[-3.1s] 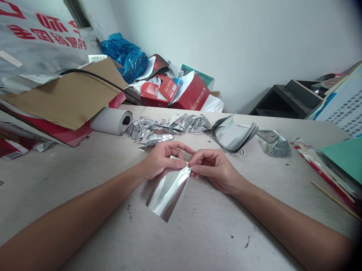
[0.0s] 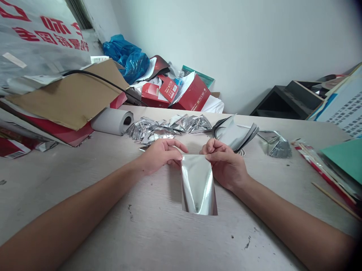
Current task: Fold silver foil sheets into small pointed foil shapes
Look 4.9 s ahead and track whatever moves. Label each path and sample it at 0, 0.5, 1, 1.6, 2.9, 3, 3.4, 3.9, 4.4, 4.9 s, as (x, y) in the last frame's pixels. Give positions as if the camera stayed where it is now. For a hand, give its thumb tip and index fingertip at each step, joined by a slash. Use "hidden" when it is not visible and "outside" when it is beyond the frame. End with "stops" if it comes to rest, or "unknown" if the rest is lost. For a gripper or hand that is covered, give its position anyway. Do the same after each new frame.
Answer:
silver foil sheet: (198, 184) (199, 184) (200, 186) (200, 188) (190, 183) (188, 184) (186, 185) (183, 187) (193, 186) (196, 176)
left hand: (184, 158)/(186, 153) (182, 160)/(185, 156) (182, 159)/(189, 154) (180, 162)/(190, 157) (189, 162)/(189, 155) (189, 161)/(189, 155) (187, 160)/(187, 154) (187, 160)/(186, 155) (189, 158)/(188, 139) (189, 152)/(184, 154)
right hand: (207, 157)/(213, 152) (208, 157)/(214, 153) (206, 159)/(213, 154) (206, 160)/(213, 155) (203, 158)/(208, 156) (204, 159)/(203, 156) (204, 157)/(202, 157) (201, 158)/(203, 159) (195, 153)/(193, 142) (194, 154)/(196, 145)

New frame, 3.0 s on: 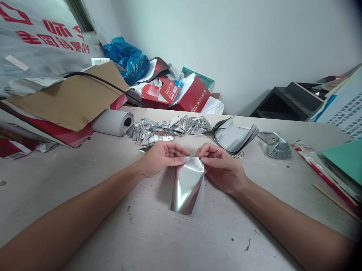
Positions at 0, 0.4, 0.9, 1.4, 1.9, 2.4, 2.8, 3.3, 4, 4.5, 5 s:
silver foil sheet: (188, 186) (185, 186) (183, 188) (193, 187) (196, 178) (195, 172) (199, 164) (185, 161) (183, 160) (189, 161) (187, 162)
left hand: (188, 163)/(188, 156) (187, 161)/(187, 155) (186, 161)/(186, 156) (188, 160)/(188, 141) (189, 153)/(184, 155) (187, 149)/(184, 151) (173, 134)/(180, 144) (172, 170)/(175, 155) (180, 179)/(182, 146) (171, 166)/(182, 153) (170, 163)/(180, 153)
right hand: (204, 160)/(203, 158) (203, 159)/(202, 158) (200, 160)/(203, 161) (194, 154)/(193, 143) (194, 155)/(196, 146) (196, 155)/(195, 140) (205, 156)/(204, 153) (194, 179)/(184, 183) (189, 181)/(181, 178) (189, 188)/(183, 187) (185, 186)/(172, 170)

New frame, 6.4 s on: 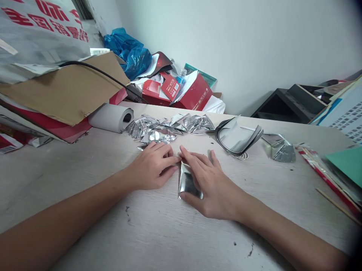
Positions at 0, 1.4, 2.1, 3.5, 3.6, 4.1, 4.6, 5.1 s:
right hand: (184, 191)/(182, 147) (174, 195)/(177, 152) (177, 192)/(178, 150) stops

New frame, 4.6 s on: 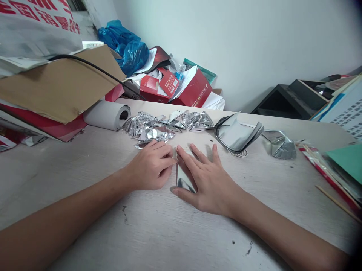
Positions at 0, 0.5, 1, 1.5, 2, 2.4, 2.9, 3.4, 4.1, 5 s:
left hand: (170, 162)/(176, 165) (168, 162)/(178, 161) (166, 161)/(179, 160) (167, 162)/(180, 165) (170, 171)/(176, 181) (170, 175)/(177, 186) (169, 175)/(178, 189) (167, 179)/(177, 192) (169, 166)/(184, 162) (166, 180)/(176, 190)

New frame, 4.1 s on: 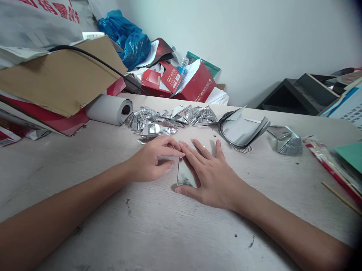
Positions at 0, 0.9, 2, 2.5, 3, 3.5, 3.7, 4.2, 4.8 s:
silver foil sheet: (186, 172) (186, 170) (185, 169) (185, 169) (187, 171) (187, 173) (187, 173) (186, 175) (185, 179)
left hand: (172, 161)/(188, 157) (169, 174)/(178, 184) (170, 175)/(172, 187) (166, 183)/(168, 196) (179, 178)/(190, 168) (176, 180)/(183, 168) (176, 177)/(181, 164) (176, 165)/(174, 154) (171, 157)/(172, 152)

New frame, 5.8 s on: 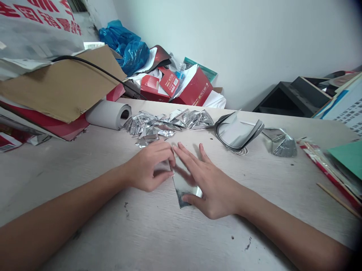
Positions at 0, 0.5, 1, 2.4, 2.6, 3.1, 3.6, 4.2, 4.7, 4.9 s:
silver foil sheet: (184, 184) (179, 159) (180, 160) stops
left hand: (171, 171)/(172, 168) (177, 170)/(171, 165) (177, 171)/(170, 166) (176, 169)/(178, 166) (177, 164)/(177, 163) (178, 154)/(176, 157) (177, 154)/(174, 155) (176, 152)/(175, 155) stops
right hand: (183, 197)/(175, 147) (188, 174)/(183, 168) (186, 172)/(186, 171) (191, 168)/(188, 168) (192, 163)/(190, 165) (192, 160)/(189, 160) stops

